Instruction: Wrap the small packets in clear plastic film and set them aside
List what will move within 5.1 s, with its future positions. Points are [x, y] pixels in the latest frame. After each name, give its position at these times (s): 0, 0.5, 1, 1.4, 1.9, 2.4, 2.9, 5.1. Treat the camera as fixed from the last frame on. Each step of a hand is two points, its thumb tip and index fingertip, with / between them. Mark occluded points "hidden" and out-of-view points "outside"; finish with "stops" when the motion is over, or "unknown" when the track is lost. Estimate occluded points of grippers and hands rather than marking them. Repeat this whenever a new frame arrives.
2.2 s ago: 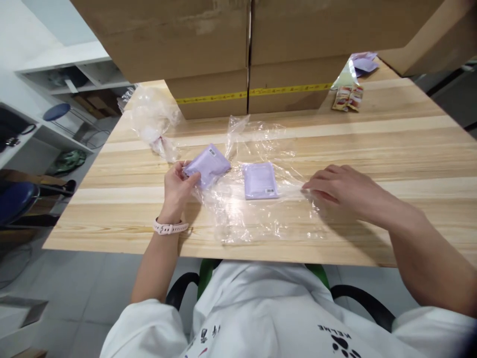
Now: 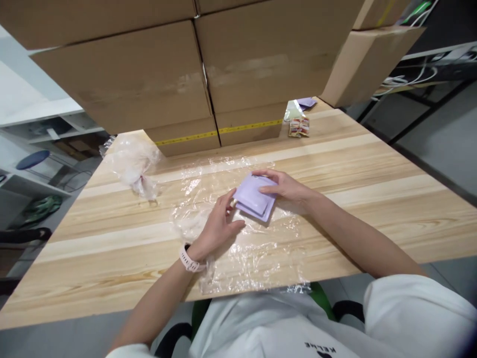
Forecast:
purple sachet: [254, 193] [311, 167] [313, 152] [307, 125] [291, 112] [297, 119] stops
purple sachet: [257, 207] [313, 176] [312, 158] [306, 128] [292, 115] [295, 121] stops
clear plastic film sheet: [240, 227] [240, 227] [240, 227] [240, 227] [240, 227] [240, 227] [209, 234] [129, 147]
clear plastic film sheet: [142, 185] [142, 185] [142, 185] [142, 185] [142, 185] [142, 185] [142, 185] [130, 191]
left hand: [243, 222]/[238, 191] [213, 196]/[219, 190] [303, 172]/[307, 161] [301, 159]/[295, 149] [302, 158]/[296, 151] [302, 167]/[299, 164] [197, 236]/[190, 204] [135, 193]/[123, 186]
right hand: [259, 190]/[253, 174] [316, 166]/[320, 153] [303, 170]/[304, 156] [297, 136]/[303, 125] [281, 125]/[285, 113] [304, 143]/[308, 133] [239, 213]/[235, 192] [181, 218]/[174, 222]

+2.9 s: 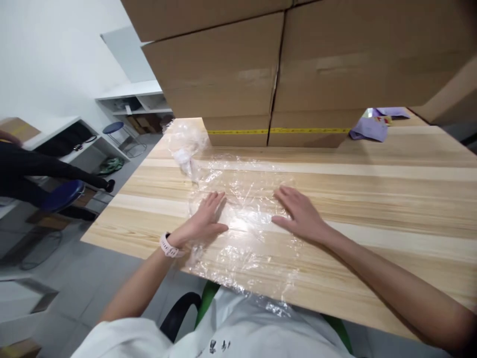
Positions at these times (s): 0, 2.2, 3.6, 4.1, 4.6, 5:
clear plastic film sheet: [242, 227] [189, 129] stops
red and white small packet: [185, 160] [183, 163] [235, 221] [258, 187] [269, 199] [273, 198]
clear plastic film sheet: [185, 162] [180, 167] [225, 216] [246, 175] [267, 184] [290, 193]
left hand: [228, 224]/[228, 192] [182, 170]/[175, 162] unknown
right hand: [273, 215]/[274, 193] [217, 203]/[211, 205] [241, 233]/[225, 223] [254, 193]/[255, 177] [278, 199]/[274, 192] [293, 195]/[297, 191]

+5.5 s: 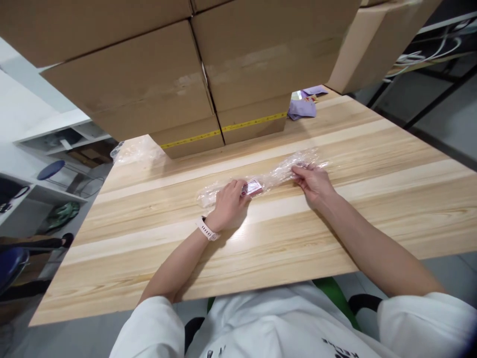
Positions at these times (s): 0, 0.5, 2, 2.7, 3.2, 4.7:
red and white small packet: [253, 187] [253, 193] [210, 193] [217, 201] [231, 206] [232, 208]
clear plastic film sheet: [270, 179] [261, 177] [236, 203] [247, 204] [270, 207] [246, 210]
left hand: [247, 195]/[248, 190] [253, 202]/[248, 178] [209, 190]/[211, 188] [217, 200]/[207, 190] [231, 208]/[229, 195] [224, 219]/[224, 190]
right hand: [289, 168]/[297, 164] [314, 153]/[321, 146] [275, 193]/[274, 201] [283, 198]/[281, 207] [288, 183]/[285, 190] [234, 221]/[218, 199]

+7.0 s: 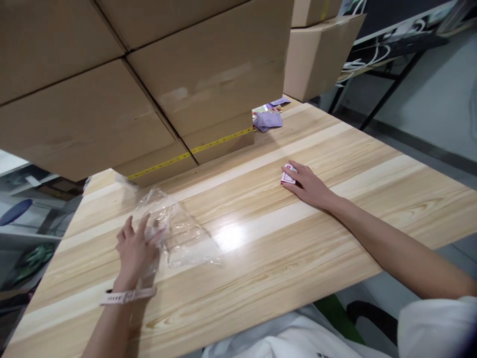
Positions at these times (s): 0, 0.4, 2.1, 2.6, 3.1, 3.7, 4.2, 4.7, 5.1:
red and white small packet: [289, 175] [288, 178] hidden [264, 125] stops
clear plastic film sheet: [171, 232] hidden [111, 193] stops
large clear plastic film sheet: hidden hidden hidden hidden hidden [254, 208] [219, 227] [234, 225] [237, 227]
small pink and silver candy packets: hidden hidden hidden hidden hidden [236, 220] [222, 225] [226, 225] [233, 224]

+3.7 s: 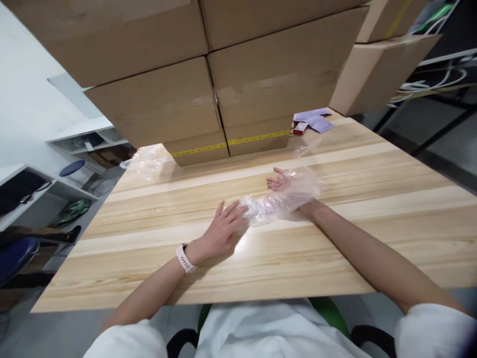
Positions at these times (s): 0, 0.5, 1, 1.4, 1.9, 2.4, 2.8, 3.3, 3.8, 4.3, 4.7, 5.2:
large clear plastic film sheet: [277, 201] [243, 209] [255, 211] [259, 212] [249, 216] [252, 234] [268, 223] [265, 238] [258, 225] [284, 219] [286, 218] [282, 216]
small pink and silver candy packets: [257, 208] [244, 209] [248, 209] [254, 210] [251, 215] [249, 234] [260, 222] [241, 255] [234, 234] [248, 221] stops
left hand: [237, 233]/[249, 226] [211, 211]/[204, 191] [177, 207]/[170, 196] [228, 205]/[237, 197] [220, 210]/[235, 201] [239, 243]/[246, 224] [265, 237]/[268, 221] [244, 256]/[247, 254] [234, 243]/[232, 250] [231, 203]/[239, 203] [265, 187]/[265, 183] [254, 182]/[252, 184]
right hand: [277, 174]/[269, 171] [271, 207]/[270, 206] [292, 192]/[296, 197] [308, 187]/[301, 183] [273, 222]/[270, 228] [259, 224]/[249, 216] [279, 201]/[274, 193] [297, 209]/[301, 212] [309, 194]/[317, 198] [280, 219]/[288, 218] [289, 199]/[292, 194] [289, 186]/[293, 191]

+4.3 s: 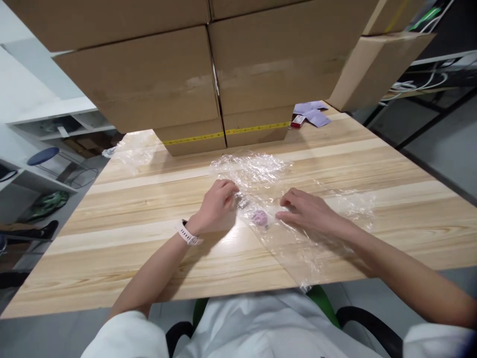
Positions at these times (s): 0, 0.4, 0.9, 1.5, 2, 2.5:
large clear plastic film sheet: [283, 211] [284, 210] [282, 208] [262, 206] [249, 218] [252, 221]
small pink and silver candy packets: [255, 214] [255, 214] [255, 214] [255, 214] [255, 214] [250, 204]
left hand: [230, 195]/[238, 194] [264, 179]/[263, 175] [253, 173]/[251, 175] [178, 205]/[170, 205] [119, 168]/[112, 163] [234, 201]/[241, 190]
right hand: [279, 210]/[286, 210] [287, 191]/[290, 186] [289, 178]/[293, 183] [209, 264]/[208, 265] [245, 258]/[241, 259] [254, 215]/[247, 198]

